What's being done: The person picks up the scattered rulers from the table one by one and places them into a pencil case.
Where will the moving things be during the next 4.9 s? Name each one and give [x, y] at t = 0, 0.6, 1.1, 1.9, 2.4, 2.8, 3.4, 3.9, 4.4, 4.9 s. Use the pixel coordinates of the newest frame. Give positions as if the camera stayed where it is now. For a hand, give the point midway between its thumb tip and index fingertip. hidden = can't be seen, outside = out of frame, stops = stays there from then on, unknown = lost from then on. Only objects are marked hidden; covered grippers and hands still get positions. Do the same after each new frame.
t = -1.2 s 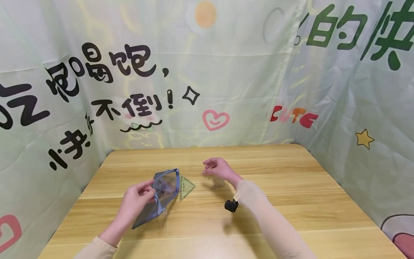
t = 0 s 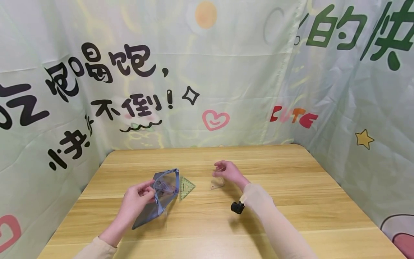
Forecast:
right hand: [217, 170] [219, 174] [219, 176] [219, 180] [220, 181] [220, 183] [220, 184] stops

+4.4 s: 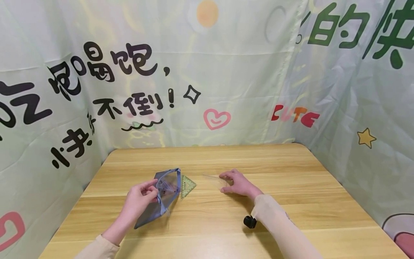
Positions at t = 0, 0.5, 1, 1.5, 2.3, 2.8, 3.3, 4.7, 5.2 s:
clear triangle ruler: [217, 181] [217, 182] [217, 180] [217, 180] [217, 181] [216, 180] [215, 181] [206, 182] [200, 182]
right hand: [223, 184] [223, 185] [222, 186] [223, 185] [225, 182] [225, 180] [225, 181] [214, 181] [207, 181]

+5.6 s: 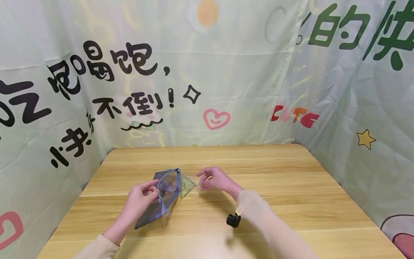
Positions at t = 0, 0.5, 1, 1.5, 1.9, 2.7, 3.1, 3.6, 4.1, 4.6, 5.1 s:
clear triangle ruler: [193, 182] [188, 184] [184, 184] [180, 185] [176, 186] [172, 187] [171, 188] hidden hidden hidden hidden
right hand: [201, 182] [197, 183] [193, 184] [188, 184] [186, 184] [182, 185] [179, 189] [181, 188] [182, 186] [184, 185] [186, 182]

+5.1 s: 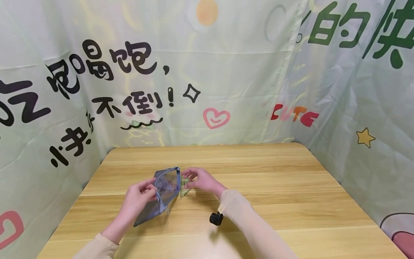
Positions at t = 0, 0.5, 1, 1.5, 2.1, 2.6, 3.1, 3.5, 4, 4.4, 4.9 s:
right hand: [186, 181] [186, 181] [184, 182] [186, 184] [187, 185] [188, 185] [190, 187] [191, 188] [194, 187] [195, 187] [191, 186]

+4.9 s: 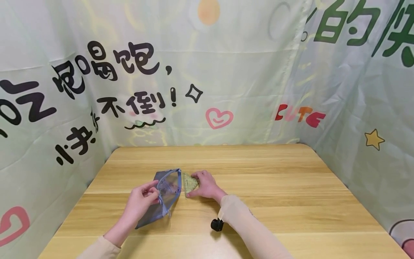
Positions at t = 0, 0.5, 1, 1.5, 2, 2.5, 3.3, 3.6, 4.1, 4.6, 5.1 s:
right hand: [192, 186] [193, 187] [194, 186] [195, 186] [197, 183] [200, 179] stops

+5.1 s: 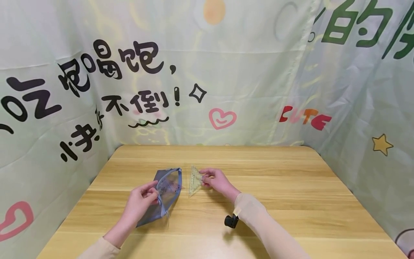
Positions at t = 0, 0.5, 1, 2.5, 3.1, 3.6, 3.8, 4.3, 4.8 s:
green triangle ruler: [195, 181] [194, 183] [189, 184] [176, 182] [171, 185] [168, 187] [167, 188] [166, 189] [165, 192]
right hand: [204, 177] [203, 178] [199, 178] [186, 179] [181, 181] [178, 182] [177, 183] stops

